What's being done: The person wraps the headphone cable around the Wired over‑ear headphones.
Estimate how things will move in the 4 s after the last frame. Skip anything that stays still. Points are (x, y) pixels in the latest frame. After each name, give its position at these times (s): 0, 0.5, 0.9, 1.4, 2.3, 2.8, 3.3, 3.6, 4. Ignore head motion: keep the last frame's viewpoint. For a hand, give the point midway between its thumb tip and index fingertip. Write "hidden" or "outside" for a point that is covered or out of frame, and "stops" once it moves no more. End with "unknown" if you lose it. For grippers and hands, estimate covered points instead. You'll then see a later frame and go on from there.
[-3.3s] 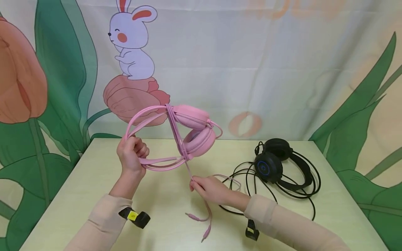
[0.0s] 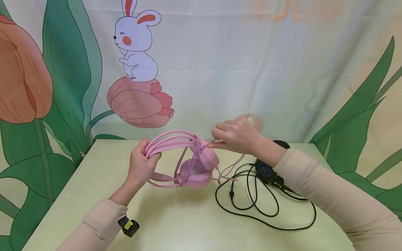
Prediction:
pink wired over-ear headphones: (185, 160) (190, 163) (193, 170) (197, 176) (206, 173) (207, 161) (202, 145) (191, 140) (185, 140)
left hand: (158, 150) (161, 152) (160, 158) (162, 162) (162, 161) (162, 154) (159, 146) (153, 145) (149, 145)
right hand: (209, 141) (211, 134) (210, 134) (210, 132) (201, 145) (200, 149) (190, 165) stops

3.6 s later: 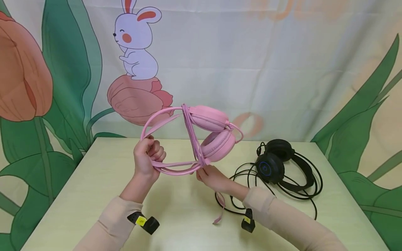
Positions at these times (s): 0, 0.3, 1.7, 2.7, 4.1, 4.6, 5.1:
pink wired over-ear headphones: (192, 139) (185, 138) (178, 148) (186, 163) (190, 165) (197, 169) (198, 171)
left hand: (153, 143) (149, 143) (147, 147) (157, 155) (160, 160) (164, 165) (166, 166)
right hand: (192, 167) (191, 167) (199, 176) (198, 162) (191, 156) (195, 152) (197, 156)

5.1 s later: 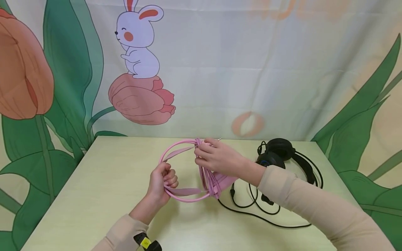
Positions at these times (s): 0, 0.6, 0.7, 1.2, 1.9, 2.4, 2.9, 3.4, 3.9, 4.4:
pink wired over-ear headphones: (200, 169) (198, 167) (196, 166) (192, 162) (193, 162) (190, 164) (188, 164) (186, 161) (187, 156) (185, 155)
left hand: (167, 165) (165, 164) (164, 163) (160, 161) (160, 161) (160, 159) (164, 157) (157, 154) (146, 160) (145, 167)
right hand: (198, 155) (197, 154) (198, 156) (197, 161) (200, 165) (198, 167) (195, 165) (190, 161) (190, 155) (186, 153)

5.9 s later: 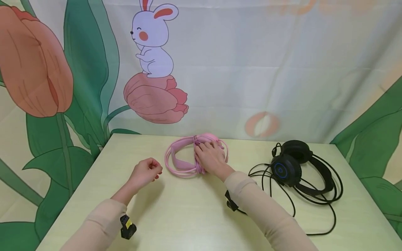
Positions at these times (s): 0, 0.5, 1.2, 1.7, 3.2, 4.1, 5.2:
left hand: (161, 163) (166, 162) (171, 165) (175, 169) (188, 173) (205, 174) (211, 180)
right hand: (192, 148) (193, 150) (197, 153) (208, 152) (289, 142) (308, 162) (315, 174)

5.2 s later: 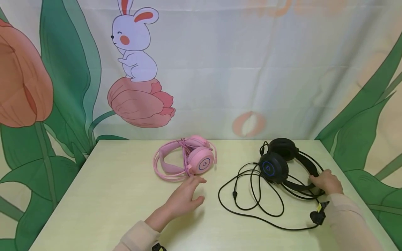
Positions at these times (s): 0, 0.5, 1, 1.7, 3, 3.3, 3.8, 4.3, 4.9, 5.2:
black wired over-ear headphones: (288, 167) (288, 166) (288, 166) (285, 163) (263, 152) (257, 151) (251, 151) (247, 151) (231, 154) (223, 157)
left hand: (200, 182) (201, 184) (201, 185) (202, 187) (202, 185) (209, 181) (222, 171) (241, 158) (246, 152) (240, 152)

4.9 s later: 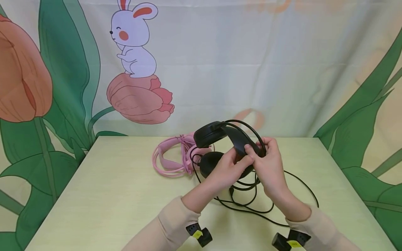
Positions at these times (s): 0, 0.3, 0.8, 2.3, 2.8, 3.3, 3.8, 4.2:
black wired over-ear headphones: (228, 150) (220, 153) (210, 158) (205, 155) (204, 159) (211, 161) (216, 163) (215, 165)
left hand: (243, 148) (237, 148) (226, 140) (215, 142) (213, 150) (212, 162) (206, 167) (203, 168)
right hand: (242, 142) (234, 145) (218, 151) (230, 156) (225, 156) (224, 150) (223, 152) (227, 152)

